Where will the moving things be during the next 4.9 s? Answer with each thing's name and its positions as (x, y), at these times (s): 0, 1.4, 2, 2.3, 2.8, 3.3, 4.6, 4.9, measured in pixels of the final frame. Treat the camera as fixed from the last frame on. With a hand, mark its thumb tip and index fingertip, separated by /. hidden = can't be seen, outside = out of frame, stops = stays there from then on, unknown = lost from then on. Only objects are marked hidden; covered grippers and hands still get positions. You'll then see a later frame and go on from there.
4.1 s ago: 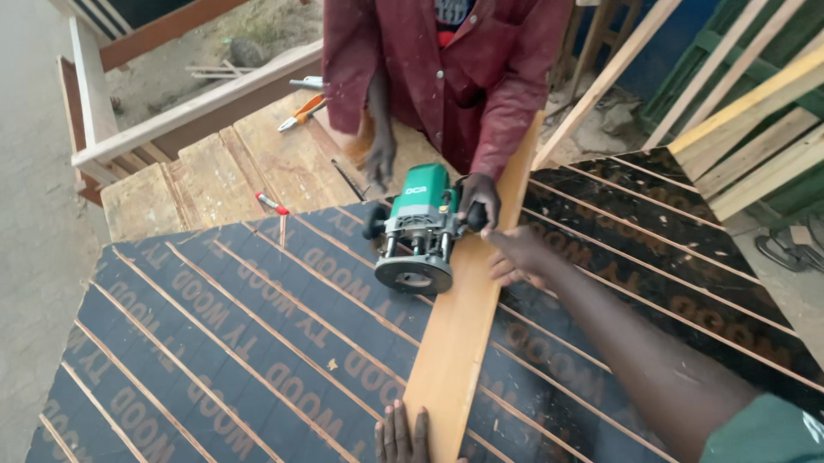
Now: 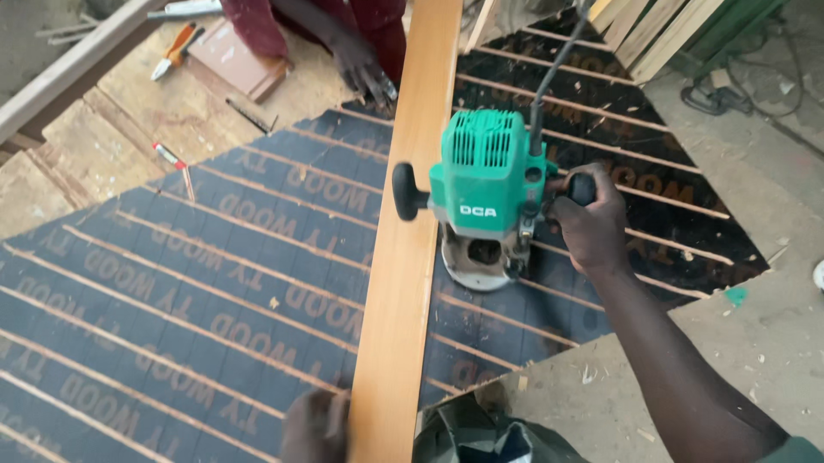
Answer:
green electric router: (484, 193) (456, 227) (450, 235) (451, 234) (453, 240) (445, 245) (445, 244) (450, 240)
long light wooden plank: (404, 238) (392, 193) (392, 193) (373, 267) (363, 284) (343, 308) stops
left hand: (368, 392)/(337, 374) (388, 224)/(383, 202) (371, 217)/(357, 239) (360, 360)/(332, 326) (376, 421)/(335, 377) (374, 184)/(364, 188) (373, 209)/(371, 231) (368, 215)/(369, 238)
right hand: (551, 208)/(559, 190) (544, 220)/(537, 236) (524, 230)/(531, 246) (523, 241)/(535, 263) (514, 244)/(519, 266) (511, 246)/(514, 240) (520, 226)/(530, 249) (520, 209)/(531, 230)

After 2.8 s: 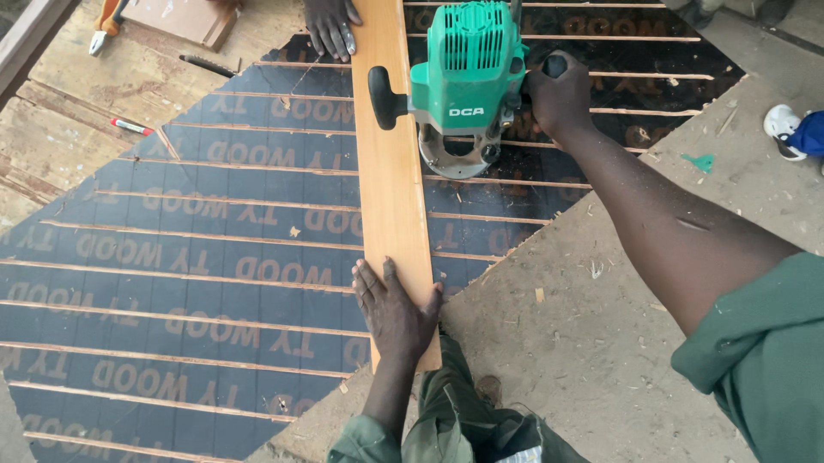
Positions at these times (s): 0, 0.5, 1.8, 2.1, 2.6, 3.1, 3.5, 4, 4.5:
long light wooden plank: (389, 161) (383, 163) (383, 163) (383, 163) (383, 163) (383, 163) (380, 182) (389, 178) (413, 179)
left hand: (437, 283)/(385, 260) (384, 27)/(370, 50) (385, 67)/(389, 89) (382, 73)/(388, 97) (381, 66)/(383, 96) (376, 66)/(379, 100) (399, 270)/(355, 260) (435, 303)/(384, 283) (376, 137)/(360, 139)
right hand: (527, 69)/(537, 85) (527, 61)/(528, 60) (529, 49)/(544, 65) (522, 44)/(537, 60) (521, 52)/(531, 71) (521, 64)/(542, 85) (527, 68)/(548, 88) stops

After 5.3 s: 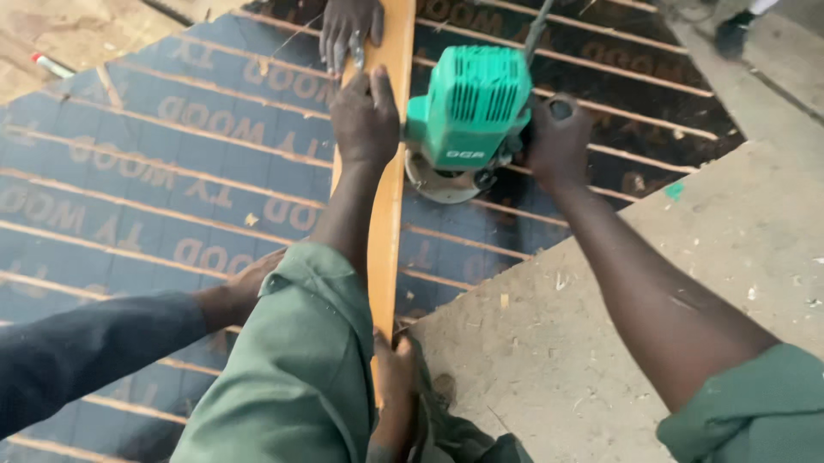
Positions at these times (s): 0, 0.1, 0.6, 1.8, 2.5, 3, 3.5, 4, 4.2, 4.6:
green electric router: (466, 123) (469, 123) (467, 127) (465, 127) (469, 132) (476, 46) outside outside stops
left hand: (377, 69)/(379, 98) (380, 69)/(373, 106) (381, 78)/(381, 105) (381, 81)/(382, 111) (385, 76)/(385, 105) outside/(385, 18) outside outside outside outside
right hand: (531, 97)/(540, 121) (535, 103)/(544, 123) (536, 108)/(555, 134) (534, 121)/(547, 143) (544, 115)/(538, 128) (552, 32)/(550, 44) outside outside outside outside

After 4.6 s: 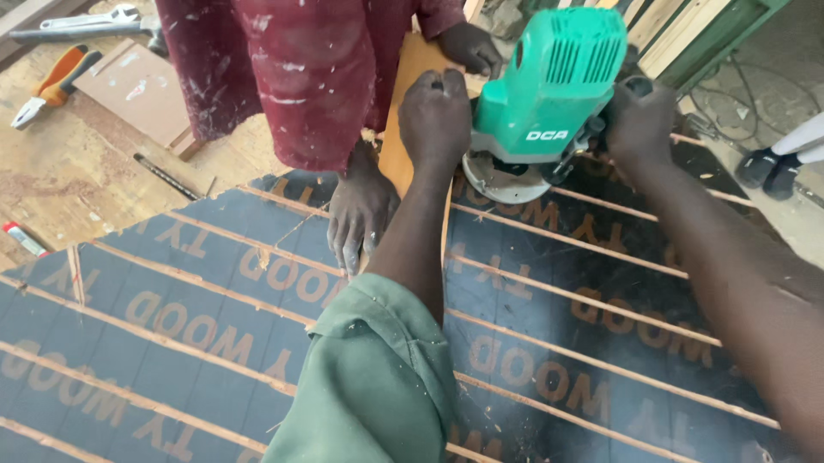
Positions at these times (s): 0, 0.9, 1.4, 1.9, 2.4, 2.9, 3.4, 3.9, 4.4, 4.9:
green electric router: (541, 105) (544, 107) (546, 106) (546, 104) (539, 109) (545, 104) (545, 104) (545, 107) (543, 109) (533, 173)
left hand: (447, 69)/(446, 108) (451, 69)/(453, 106) (452, 71)/(450, 95) (452, 66)/(458, 98) (451, 91)/(442, 83) (452, 66)/(458, 95) (451, 66)/(463, 91) (454, 67)/(455, 102) (448, 67)/(452, 103) (432, 130)/(439, 138)
right hand: (604, 80)/(629, 111) (604, 82)/(629, 114) (607, 88)/(618, 106) (605, 78)/(620, 113) (609, 106)/(609, 125) (605, 83)/(626, 109) (606, 84)/(623, 111) (609, 83)/(623, 107) (607, 81)/(623, 109) (605, 160)/(627, 163)

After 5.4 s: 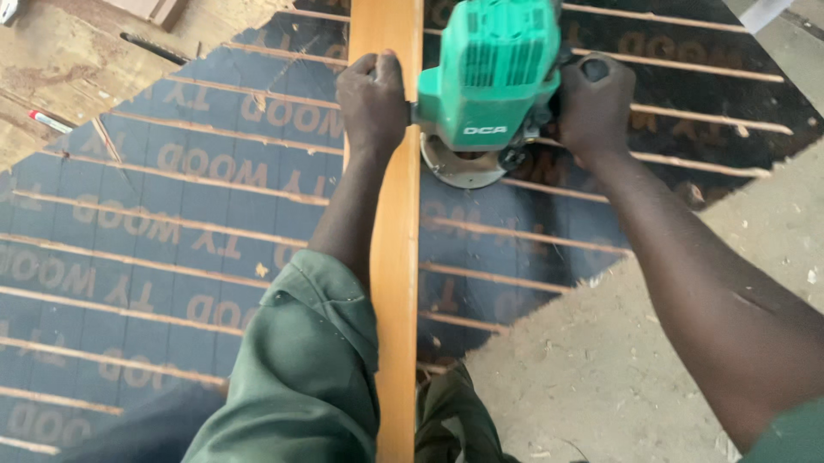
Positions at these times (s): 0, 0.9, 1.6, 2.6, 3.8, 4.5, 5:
green electric router: (489, 93) (479, 193) (476, 197) (479, 186) (479, 398) (477, 374) (478, 339)
left hand: (382, 53)/(380, 93) (375, 163)/(378, 189) (375, 158)/(362, 187) (377, 147)/(383, 176) (370, 379)/(382, 390) (371, 365)/(379, 378) (368, 333)/(378, 351)
right hand: (565, 65)/(586, 88) (554, 181)/(566, 206) (558, 182)/(585, 215) (574, 155)/(561, 183) (571, 377)/(563, 383) (565, 341)/(562, 349) (564, 303)/(563, 310)

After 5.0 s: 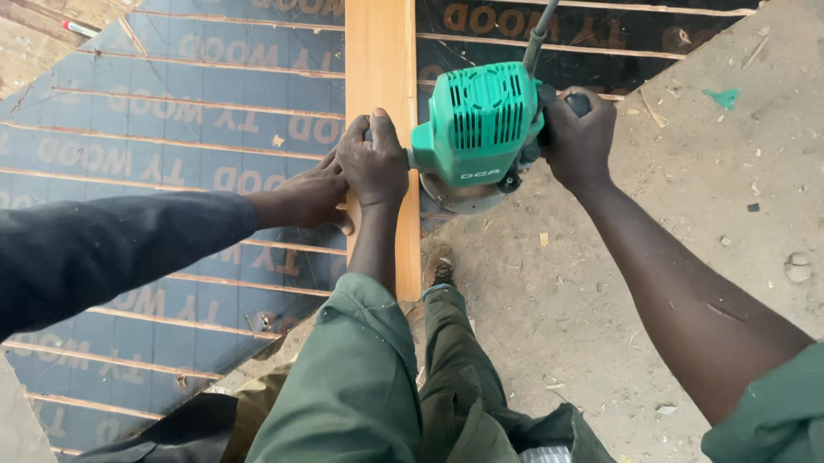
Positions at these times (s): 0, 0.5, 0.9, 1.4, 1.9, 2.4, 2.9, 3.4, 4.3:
green electric router: (476, 136) (473, 94) (474, 51) outside outside outside outside outside outside
left hand: (375, 112)/(385, 145) (370, 72)/(382, 103) (372, 35)/(377, 73) outside/(375, 23) outside outside outside outside outside
right hand: (556, 108)/(556, 114) (549, 63)/(550, 74) (544, 14)/(563, 39) outside outside outside outside outside outside

